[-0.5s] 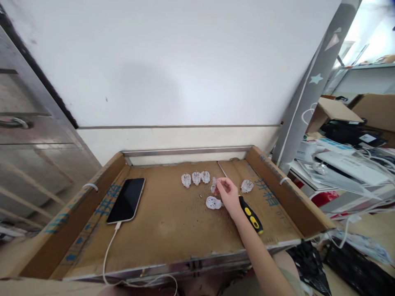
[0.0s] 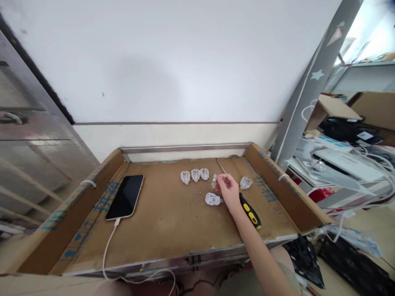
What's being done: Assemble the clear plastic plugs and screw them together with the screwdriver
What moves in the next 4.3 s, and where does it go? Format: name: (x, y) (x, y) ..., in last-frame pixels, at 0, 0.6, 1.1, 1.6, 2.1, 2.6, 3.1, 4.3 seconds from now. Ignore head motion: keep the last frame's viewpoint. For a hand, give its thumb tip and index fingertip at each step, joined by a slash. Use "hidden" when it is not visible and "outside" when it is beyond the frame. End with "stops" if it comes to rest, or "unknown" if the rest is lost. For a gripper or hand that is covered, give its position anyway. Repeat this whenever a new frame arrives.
clear plastic plug cover: (214, 181) (217, 179) (216, 179) (207, 182) (206, 181) (207, 180) (204, 178) (208, 183)
white plastic plug body: (213, 199) (213, 199) (211, 193) (205, 182) (204, 180) (205, 178) (203, 177) (208, 181)
right hand: (218, 177)/(216, 178) (221, 176)/(220, 176) (220, 178)/(220, 176) (212, 183)/(210, 181) (211, 184)/(209, 181) (211, 183)/(209, 181) (208, 183)/(208, 175) (211, 180)/(209, 181)

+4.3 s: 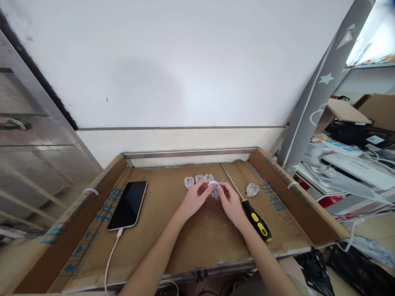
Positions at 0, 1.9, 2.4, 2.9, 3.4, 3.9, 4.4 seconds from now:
clear plastic plug cover: (214, 191) (209, 184) (209, 183) (196, 176) stops
white plastic plug body: (214, 188) (208, 182) (208, 181) (196, 175) stops
black and yellow screwdriver: (247, 206) (247, 206) (247, 206) (247, 206) (234, 208) (299, 217) hidden
left hand: (213, 186)/(213, 186) (207, 182)/(207, 181) (207, 182)/(207, 181) (194, 174)/(192, 169) stops

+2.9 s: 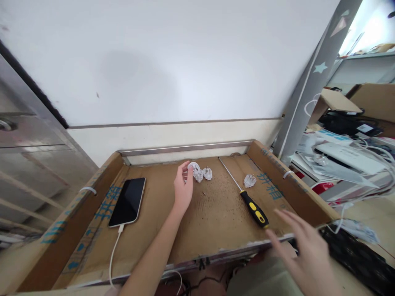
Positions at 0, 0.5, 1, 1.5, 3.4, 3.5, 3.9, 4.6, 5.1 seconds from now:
clear plastic plug cover: (194, 170) (194, 172) (195, 171) (193, 171) (215, 196) stops
white plastic plug body: (194, 169) (193, 170) (194, 170) (193, 170) (215, 196) stops
black and yellow screwdriver: (245, 197) (232, 197) (294, 198) hidden hidden hidden hidden (284, 196) (290, 180)
small metal screw: (204, 194) (204, 194) (204, 194) (204, 194) (216, 184) (216, 184) (214, 183) (211, 185) (209, 182)
left hand: (192, 168)/(190, 163) (193, 168)/(191, 165) (193, 169)/(192, 165) (192, 169)/(191, 165) (216, 187)/(218, 184) (217, 187)/(217, 185) (214, 186)/(216, 185) (212, 185)/(212, 185) (209, 184)/(210, 184)

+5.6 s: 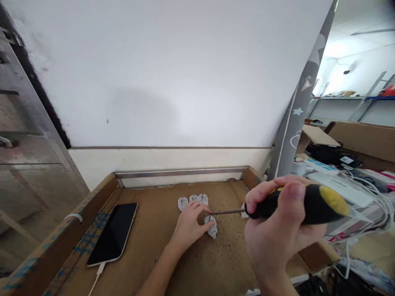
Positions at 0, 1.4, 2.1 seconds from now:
black and yellow screwdriver: (262, 208) (253, 209) (239, 187)
right hand: (289, 179)/(278, 186) (266, 183)/(261, 190) (241, 162)/(258, 149)

